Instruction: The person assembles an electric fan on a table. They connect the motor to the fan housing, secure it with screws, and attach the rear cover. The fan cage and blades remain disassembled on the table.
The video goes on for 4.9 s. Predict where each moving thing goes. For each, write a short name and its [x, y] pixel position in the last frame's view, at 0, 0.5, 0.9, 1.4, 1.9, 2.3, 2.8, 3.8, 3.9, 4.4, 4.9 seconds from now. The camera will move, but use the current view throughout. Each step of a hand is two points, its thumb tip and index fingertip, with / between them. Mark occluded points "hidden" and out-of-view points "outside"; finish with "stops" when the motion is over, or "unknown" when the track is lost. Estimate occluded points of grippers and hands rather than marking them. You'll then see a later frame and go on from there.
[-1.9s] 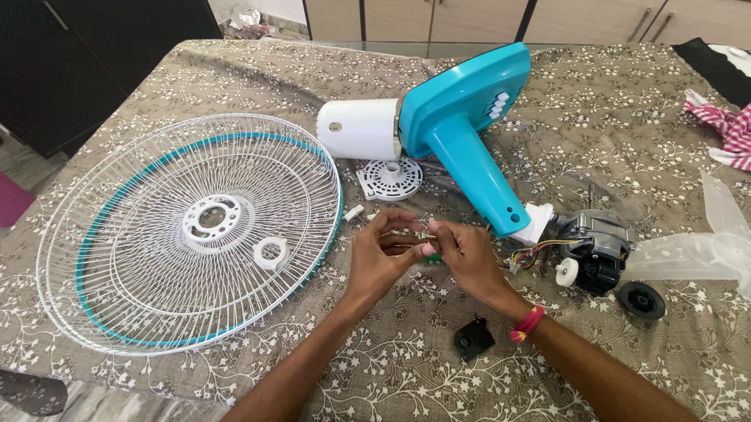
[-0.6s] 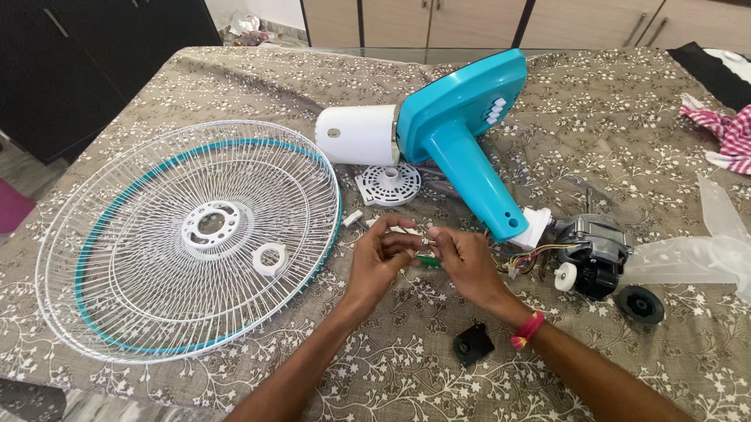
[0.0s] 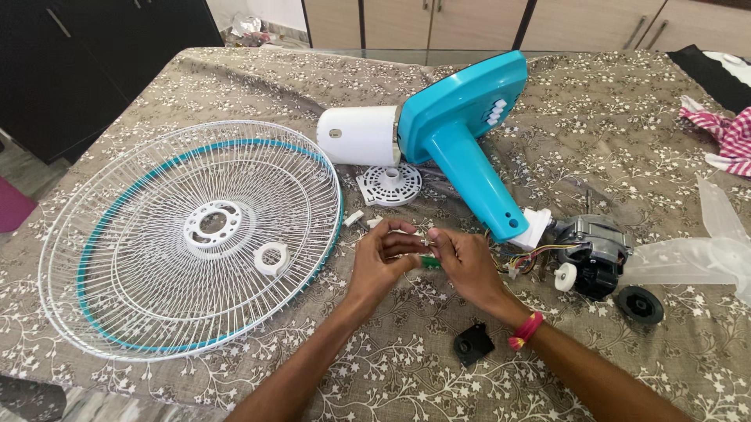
turquoise fan base with black bottom: [462, 134] [462, 134] [462, 134] [462, 134] [462, 134] [462, 134] [464, 132] [462, 126] [461, 123] stops
small metal bolt: [425, 241] [423, 240] [421, 243] [418, 246] [404, 246] [393, 247] [380, 248] stops
left hand: [415, 259]/[415, 230] [414, 260]/[414, 236] [409, 253]/[418, 236] [411, 250]/[416, 244] [383, 261]/[378, 239] [395, 255]/[394, 228] [500, 213]/[481, 209] [492, 201]/[489, 200] [490, 202]/[487, 197] [488, 201]/[486, 196] [489, 196]/[485, 195]
right hand: [434, 230]/[439, 256] [431, 232]/[437, 256] [430, 234]/[434, 256] [422, 241]/[422, 256] [434, 235]/[432, 230] [526, 220]/[522, 188] [519, 262]/[521, 195] [546, 218]/[580, 189] [552, 216]/[582, 190] [588, 209]/[596, 201] [579, 204]/[595, 206]

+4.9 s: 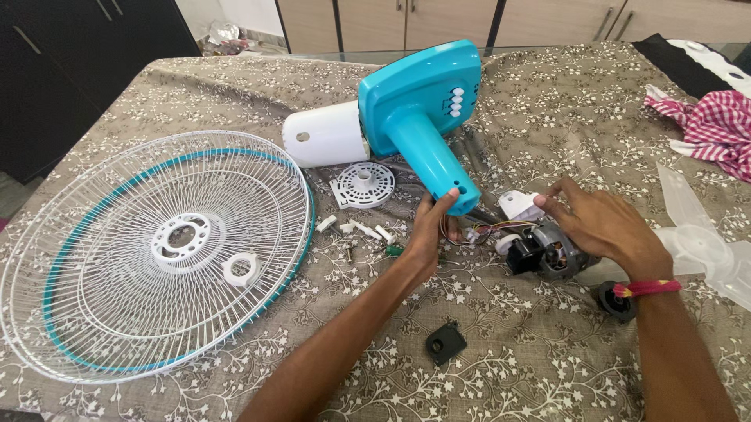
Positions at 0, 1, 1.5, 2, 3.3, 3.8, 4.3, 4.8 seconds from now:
turquoise fan base with black bottom: [419, 117] [553, 120] [554, 105] [550, 115] [486, 205] [479, 252] [487, 242] [498, 230]
fan motor with white bracket: [548, 243] [540, 255] [540, 255] [540, 255] hidden [559, 202] [522, 143] [520, 137]
left hand: [453, 193]/[452, 192] [465, 206]/[457, 175] [458, 205]/[451, 172] [440, 184]/[427, 170] [383, 212]/[390, 193] [391, 256]/[394, 226] [408, 265]/[399, 222] [423, 264]/[415, 227]
right hand: [539, 197]/[559, 198] [566, 176]/[581, 197] [671, 137]/[605, 139] [660, 147]/[615, 137] [526, 292]/[532, 252] [540, 259]/[545, 198] [535, 186]/[507, 136] [534, 179]/[509, 126]

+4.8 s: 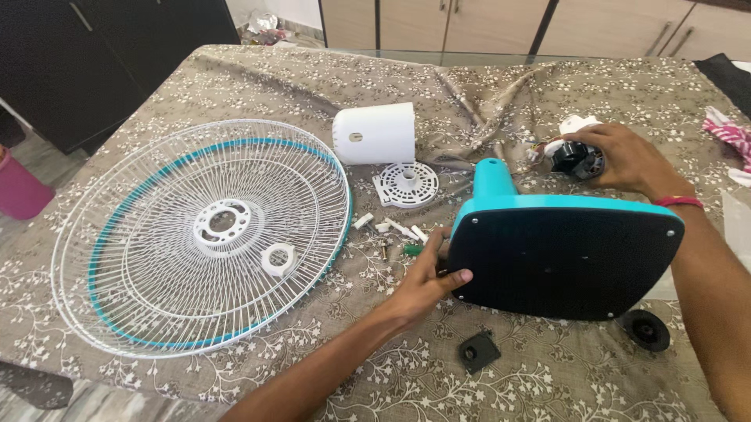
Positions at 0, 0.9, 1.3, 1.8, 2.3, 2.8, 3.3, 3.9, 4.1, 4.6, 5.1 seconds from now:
turquoise fan base with black bottom: [556, 249] [565, 208] [566, 206] [566, 206] [566, 206] [566, 206] [569, 207] [586, 215] [587, 215] [579, 218] [579, 218]
green-handled screwdriver: [413, 250] [413, 250] [413, 250] [454, 254] [452, 251] [469, 284] [508, 302] [547, 306] [545, 309] [544, 315] [537, 314]
small silver screw: [460, 298] [460, 298] [460, 298] [460, 298] [460, 298] [460, 298] [460, 298] [460, 298] [460, 298] [460, 298] [510, 277]
left hand: [472, 275]/[464, 235] [484, 227]/[477, 198] [463, 225]/[455, 192] [444, 264]/[439, 239] [454, 277]/[436, 245] [464, 270]/[465, 275] [475, 229]/[476, 218] [503, 257]/[495, 224] [504, 261]/[501, 228] [499, 271]/[497, 243] [500, 272]/[496, 243]
right hand: [584, 197]/[563, 141] [648, 171]/[660, 153] [703, 168]/[697, 169] [510, 255]/[507, 249] [466, 289]/[459, 245] [463, 303]/[464, 265] [501, 288]/[495, 276] [527, 299]/[530, 284] [531, 304]/[529, 289] [528, 314]/[533, 298] [526, 311]/[531, 296]

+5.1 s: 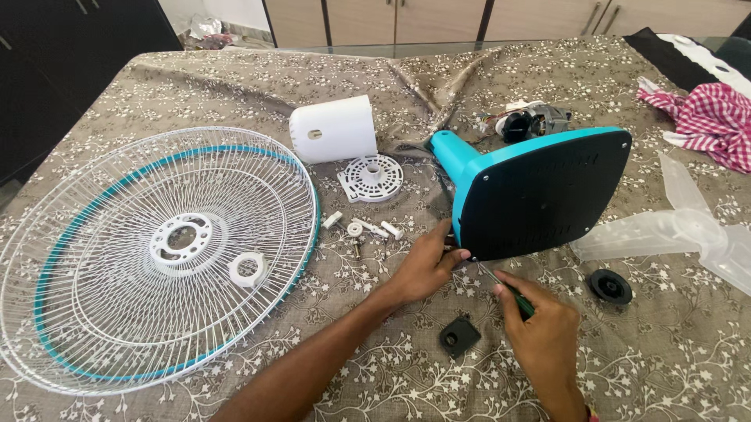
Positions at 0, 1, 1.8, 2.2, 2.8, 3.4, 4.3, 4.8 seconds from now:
turquoise fan base with black bottom: [536, 191] [537, 189] [532, 183] [508, 155] stops
green-handled screwdriver: [507, 290] [500, 285] [492, 261] [482, 227] [481, 233] [484, 234] stops
small silver screw: [474, 258] [473, 256] [467, 244] [453, 215] [456, 216] stops
left hand: [469, 254]/[463, 226] [469, 252]/[461, 230] [460, 234]/[456, 218] [450, 201]/[445, 183] [451, 204]/[444, 198] [454, 206]/[443, 201] stops
right hand: [497, 288]/[501, 273] [499, 285]/[504, 289] [493, 274]/[489, 253] [474, 233]/[475, 219] [480, 244]/[481, 237] [488, 237]/[492, 234] [488, 252]/[488, 243] [485, 243]/[496, 241]

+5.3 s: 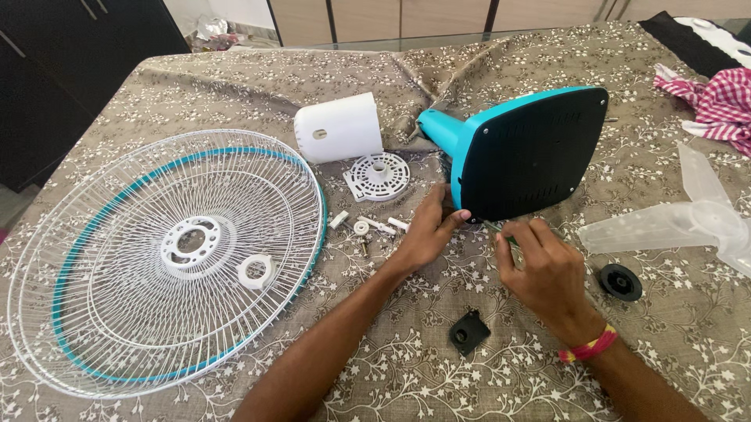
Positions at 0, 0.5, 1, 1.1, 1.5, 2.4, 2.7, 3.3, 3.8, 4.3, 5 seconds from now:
left hand: [469, 211]/[460, 197] [468, 209]/[461, 198] [468, 208]/[460, 199] [467, 209]/[460, 199] [466, 209]/[459, 197] [466, 209]/[461, 194] [467, 209]/[461, 194] [467, 210]/[459, 192] [468, 210]/[460, 192] [468, 211]/[460, 196] [467, 210]/[449, 170]
right hand: [501, 236]/[509, 231] [502, 238]/[509, 231] [498, 243]/[501, 239] [502, 244]/[503, 243] [501, 235]/[510, 225] [504, 235]/[506, 228] [505, 241]/[506, 235] [502, 243]/[504, 239] [509, 234]/[511, 228] [505, 239]/[511, 225] [525, 238]/[513, 222]

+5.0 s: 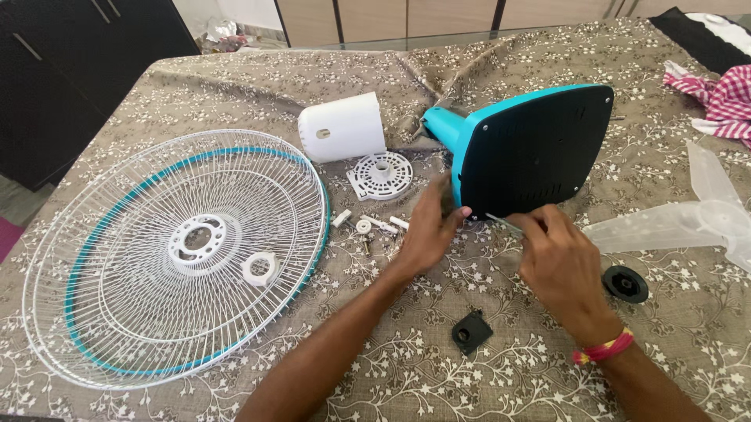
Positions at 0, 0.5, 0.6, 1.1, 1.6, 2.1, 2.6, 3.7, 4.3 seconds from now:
green-handled screwdriver: [512, 226] [518, 226] [516, 226] [514, 228] [513, 229] [514, 228] [511, 229] [538, 174] [521, 173]
left hand: [470, 208]/[453, 168] [470, 228]/[479, 217] [471, 228]/[478, 220] [468, 225]/[466, 213] [466, 228]/[457, 215] [382, 244]/[388, 247] [335, 254]/[344, 253] [458, 146]/[443, 116] [466, 159]/[452, 125]
right hand: [528, 237]/[516, 220] [525, 237]/[526, 224] [523, 236]/[523, 223] [519, 238]/[518, 226] [519, 239]/[519, 227] [518, 236]/[518, 227] [515, 238]/[514, 227] [537, 169]/[538, 160] [522, 175]/[524, 163]

